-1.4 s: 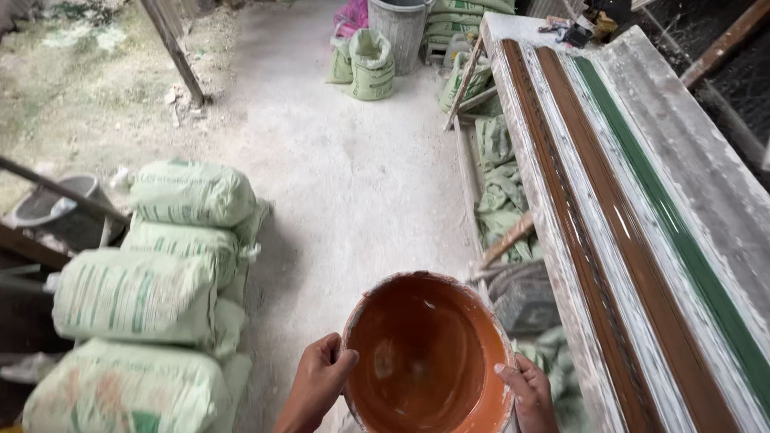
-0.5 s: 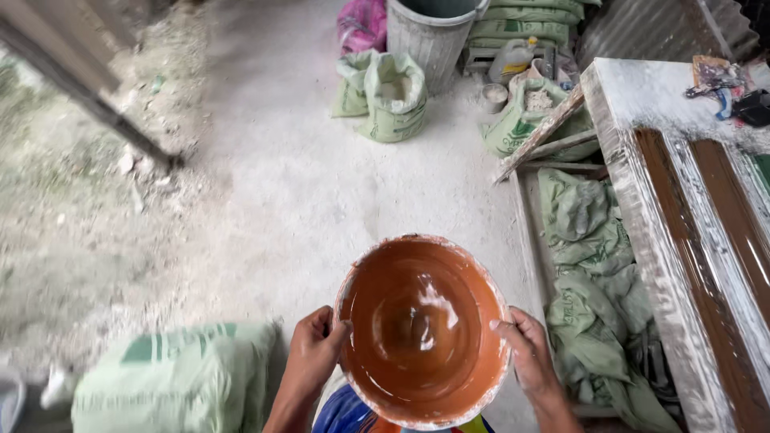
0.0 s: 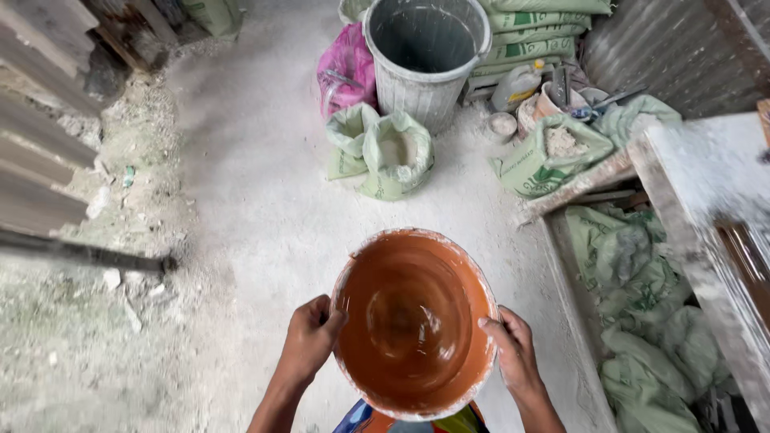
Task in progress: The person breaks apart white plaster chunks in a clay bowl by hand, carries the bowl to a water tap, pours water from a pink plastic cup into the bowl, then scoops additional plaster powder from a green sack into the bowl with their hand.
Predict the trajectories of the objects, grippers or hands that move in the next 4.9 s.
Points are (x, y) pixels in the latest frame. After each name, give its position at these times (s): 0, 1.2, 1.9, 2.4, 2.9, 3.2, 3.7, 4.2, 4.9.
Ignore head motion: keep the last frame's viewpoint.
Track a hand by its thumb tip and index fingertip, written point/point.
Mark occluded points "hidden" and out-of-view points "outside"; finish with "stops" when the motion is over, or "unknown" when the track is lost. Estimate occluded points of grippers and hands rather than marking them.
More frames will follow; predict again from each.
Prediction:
orange-brown bowl: (413, 322) (414, 236) (427, 237) (427, 234) (417, 212) stops
left hand: (342, 315)/(335, 330) (399, 211)/(391, 211) (409, 223)/(409, 222) (404, 224)/(404, 227) (397, 199)/(405, 193) (394, 152)/(393, 132) (397, 149)/(386, 155) (394, 142)/(384, 151) (394, 142)/(386, 150)
right hand: (485, 322)/(479, 322) (436, 256)/(430, 266) (450, 253)/(448, 253) (445, 254)/(443, 253) (439, 194)/(447, 191) (404, 178)/(410, 177) (418, 171)/(425, 174) (401, 190)/(420, 192) (400, 174)/(402, 178)

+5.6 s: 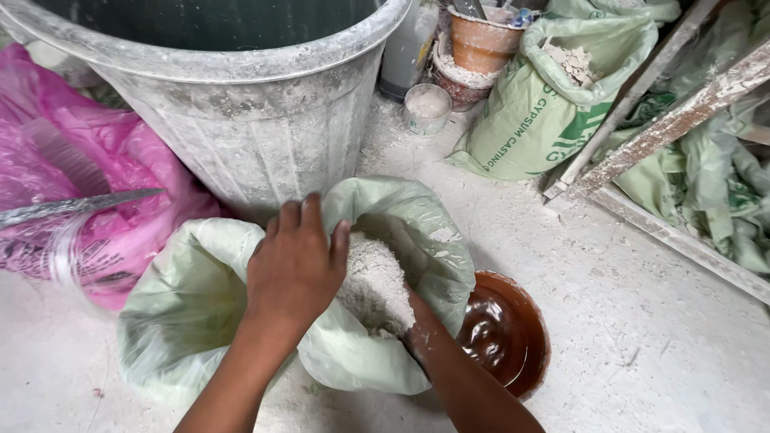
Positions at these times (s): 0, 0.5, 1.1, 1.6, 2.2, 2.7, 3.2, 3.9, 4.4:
green sack of plaster powder: (387, 284) (408, 296) (408, 296) (383, 284) (402, 278) (399, 288) (388, 288) (388, 288) (405, 290)
left hand: (348, 220)/(316, 193) (407, 192)/(381, 183) (437, 241)/(409, 227) (332, 223)/(345, 184) (352, 224)/(368, 190) (357, 214)/(349, 179) (402, 244)/(383, 202) (418, 247)/(405, 211) (355, 222)/(363, 183)
right hand: (339, 291)/(338, 276) (404, 287)/(394, 260) (480, 323)/(467, 307) (418, 287)/(404, 276) (360, 300)/(361, 284) (361, 291)/(360, 277) (430, 314)/(423, 297) (509, 327)/(495, 313) (370, 277)/(372, 247)

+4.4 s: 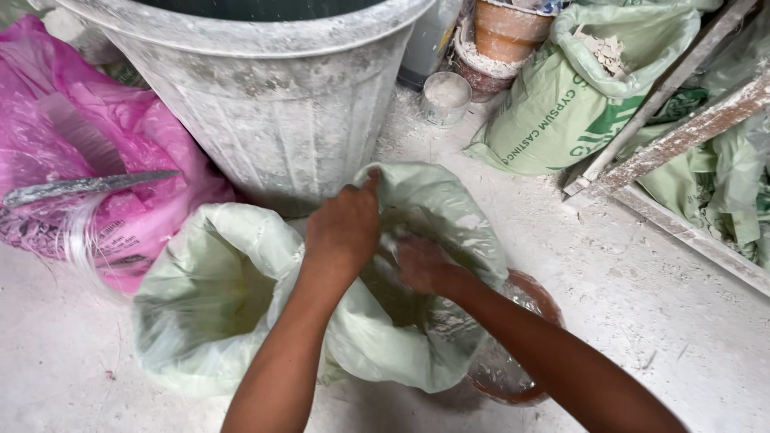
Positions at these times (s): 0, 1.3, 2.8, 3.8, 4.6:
green sack of plaster powder: (411, 277) (415, 277) (414, 276) (422, 286) (427, 285)
left hand: (363, 205)/(372, 166) (415, 197)/(415, 156) (370, 244)/(380, 200) (374, 236)/(396, 198) (425, 218)/(413, 175)
right hand: (376, 263)/(378, 233) (397, 292)/(390, 271) (396, 289)/(410, 286) (358, 329)/(364, 313) (386, 292)/(384, 270)

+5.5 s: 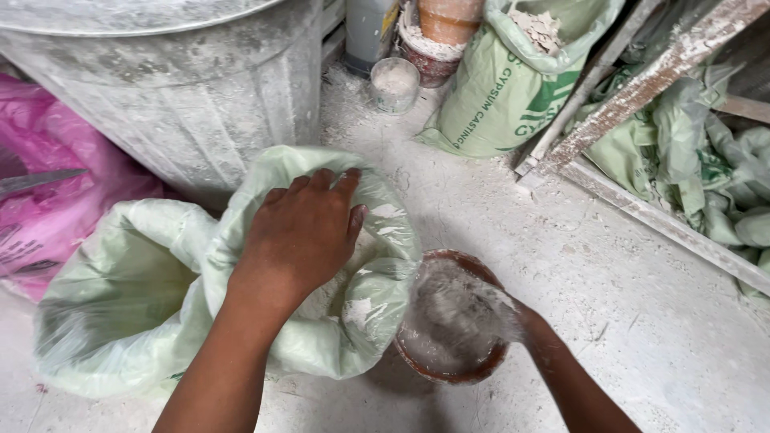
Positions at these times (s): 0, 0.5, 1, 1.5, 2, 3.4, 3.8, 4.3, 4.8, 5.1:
green sack of plaster powder: (313, 262) (332, 263) (329, 258) (323, 262) (313, 264) (327, 239) (341, 270) (340, 269) (332, 266) (316, 266)
left hand: (358, 210)/(349, 172) (296, 213)/(292, 178) (282, 211)/(296, 180) (305, 186)/(289, 153) (398, 232)/(401, 211) (242, 283)/(256, 266) (288, 303)/(300, 284) (285, 299)/(302, 280) (273, 296)/(289, 279) (251, 295)/(220, 271)
right hand: (463, 296)/(452, 285) (308, 261)/(306, 239) (282, 288)/(273, 257) (293, 276)/(281, 243) (431, 292)/(419, 260) (353, 205)/(367, 195) (339, 225)/(348, 219) (289, 319)/(294, 303) (289, 281)/(293, 261) (290, 274)/(292, 252)

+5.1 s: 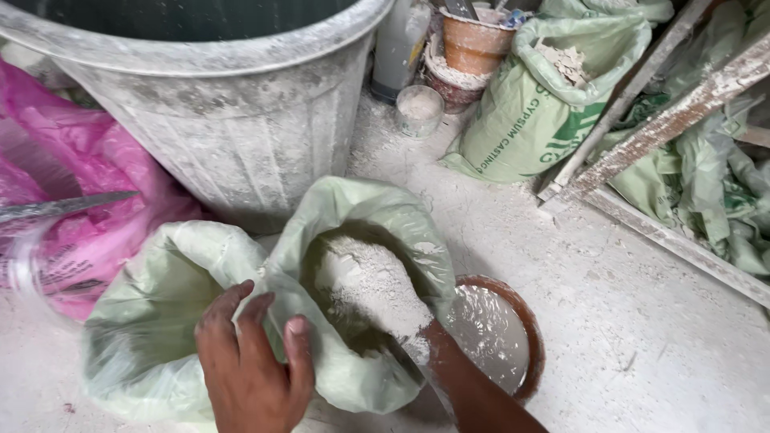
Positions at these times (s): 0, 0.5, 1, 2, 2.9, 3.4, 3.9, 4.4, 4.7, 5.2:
green sack of plaster powder: (359, 291) (359, 291) (359, 291) (358, 286) (371, 288) (361, 287) (361, 287) (361, 287) (370, 286) (373, 277)
left hand: (297, 320)/(269, 296) (386, 333)/(377, 317) (378, 334)/(370, 318) (289, 342)/(296, 300) (336, 339)/(340, 294) (399, 350)/(389, 314) (416, 353)/(414, 327) (372, 357)/(361, 323) (347, 357)/(334, 360) (360, 350)/(344, 362)
right hand: (325, 299)/(325, 276) (482, 330)/(476, 310) (490, 329)/(480, 323) (339, 242)/(347, 228) (360, 324)/(355, 314) (459, 300)/(442, 293) (504, 313)/(486, 309) (493, 301)/(493, 300) (368, 300)/(361, 284) (355, 256)/(353, 237)

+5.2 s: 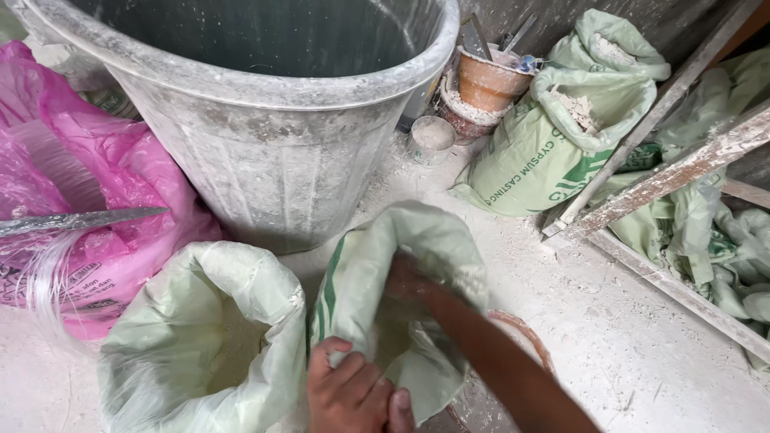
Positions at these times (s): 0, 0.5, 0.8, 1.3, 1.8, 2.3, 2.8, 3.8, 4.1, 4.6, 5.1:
left hand: (395, 388)/(377, 399) (400, 374)/(391, 383) (395, 381)/(388, 387) (441, 406)/(438, 397) (441, 394)/(438, 386) (406, 397)/(397, 383) (381, 395)/(372, 404) (408, 376)/(385, 384) (422, 383)/(399, 389) (478, 355)/(459, 347) (501, 413)/(494, 396)
right hand: (367, 282)/(365, 263) (354, 356)/(348, 343) (364, 356)/(355, 347) (480, 335)/(462, 334) (503, 345)/(485, 346) (508, 330)/(499, 312) (367, 327)/(382, 326) (351, 367)/(352, 354) (359, 348)/(354, 338) (497, 332)/(486, 322) (509, 347)/(497, 336)

